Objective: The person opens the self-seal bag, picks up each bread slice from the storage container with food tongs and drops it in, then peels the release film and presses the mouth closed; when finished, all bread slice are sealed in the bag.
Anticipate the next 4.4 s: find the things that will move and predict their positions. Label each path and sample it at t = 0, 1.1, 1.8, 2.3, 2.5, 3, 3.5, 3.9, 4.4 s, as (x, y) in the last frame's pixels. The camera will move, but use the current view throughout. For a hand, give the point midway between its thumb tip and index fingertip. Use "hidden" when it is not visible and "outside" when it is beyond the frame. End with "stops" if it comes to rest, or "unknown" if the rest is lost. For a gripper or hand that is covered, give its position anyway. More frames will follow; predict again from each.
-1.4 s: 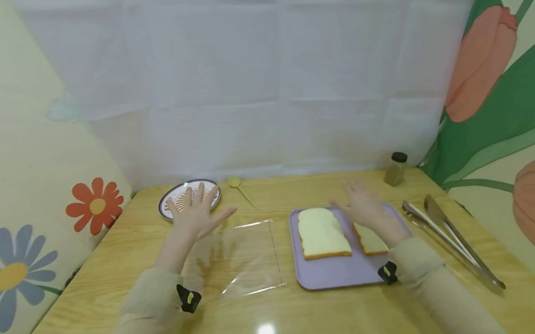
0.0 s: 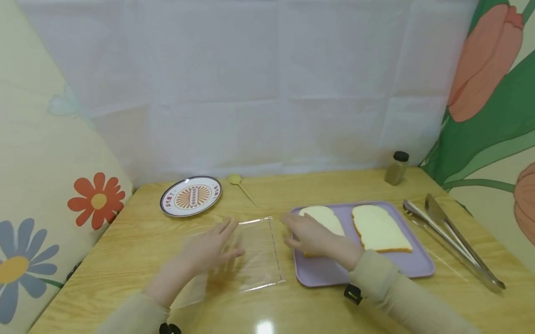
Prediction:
left hand: (223, 233) (222, 251) (222, 253) (220, 258) (221, 259) (218, 252) stops
right hand: (265, 228) (253, 251) (253, 255) stops

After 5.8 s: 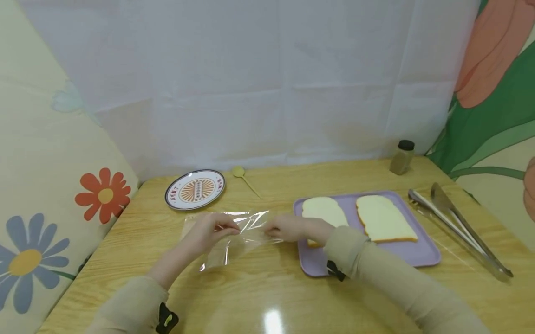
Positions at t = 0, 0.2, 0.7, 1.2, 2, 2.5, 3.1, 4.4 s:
right hand: (246, 232) (231, 234) (233, 237) (235, 242) (238, 240) (235, 240) (236, 244) (231, 240)

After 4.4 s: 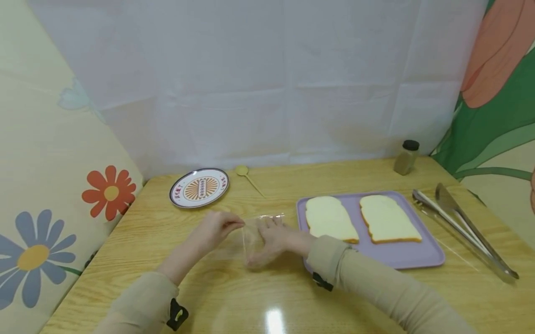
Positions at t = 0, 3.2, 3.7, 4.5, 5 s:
metal food tongs: (461, 226) hidden (462, 236) (462, 273) (452, 275)
left hand: (227, 224) (210, 212) (216, 217) (208, 207) (215, 215)

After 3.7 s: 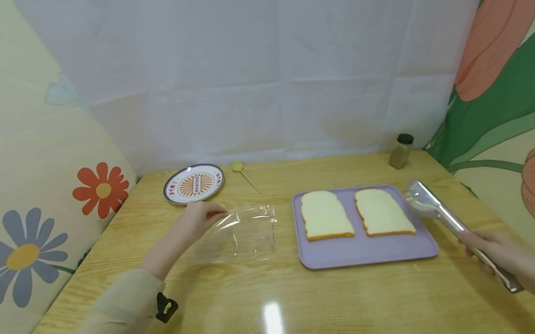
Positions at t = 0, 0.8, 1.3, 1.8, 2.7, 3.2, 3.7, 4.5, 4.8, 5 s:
metal food tongs: (456, 228) (455, 265) (445, 267) (435, 267) (428, 259) (420, 246) (419, 241) (420, 240) (423, 237) (421, 233)
white bread slice: (384, 212) (384, 212) (384, 212) (384, 212) (385, 208) (387, 208) (387, 207) (389, 205) (389, 203) (384, 199)
left hand: (211, 213) (203, 203) (209, 211) (210, 212) (208, 211) (207, 211) (204, 213) (210, 217) stops
right hand: (441, 241) (443, 277) (433, 279) (418, 281) (409, 271) (402, 254) (398, 246) (400, 246) (404, 243) (402, 240)

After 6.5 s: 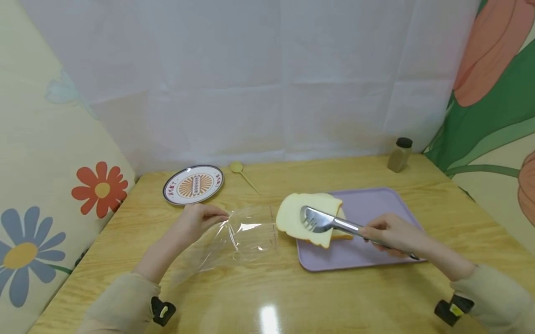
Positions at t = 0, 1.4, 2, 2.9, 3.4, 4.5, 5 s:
metal food tongs: (354, 229) (329, 231) (327, 229) (320, 230) (316, 232) (313, 231) (308, 229)
white bread slice: (309, 218) (283, 231) (279, 229) (273, 232) (270, 234) (268, 233) (262, 229)
left hand: (210, 216) (218, 219) (220, 221) (221, 222) (224, 220) (226, 218) (229, 218)
right hand: (344, 237) (323, 234) (318, 232) (314, 233) (310, 233) (306, 233) (301, 232)

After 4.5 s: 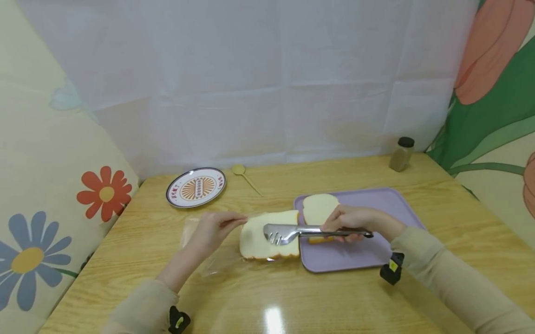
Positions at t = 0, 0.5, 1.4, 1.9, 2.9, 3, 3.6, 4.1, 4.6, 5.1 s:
metal food tongs: (315, 232) (311, 230) (307, 232) (306, 233) (303, 234) (303, 236) (301, 240) (300, 236) (298, 242) (298, 236)
white bread slice: (270, 235) (265, 230) (261, 235) (260, 236) (258, 237) (257, 239) (255, 244) (255, 237) (252, 243) (255, 235)
right hand: (308, 234) (303, 233) (297, 235) (297, 236) (294, 238) (294, 239) (295, 242) (291, 239) (291, 245) (289, 239)

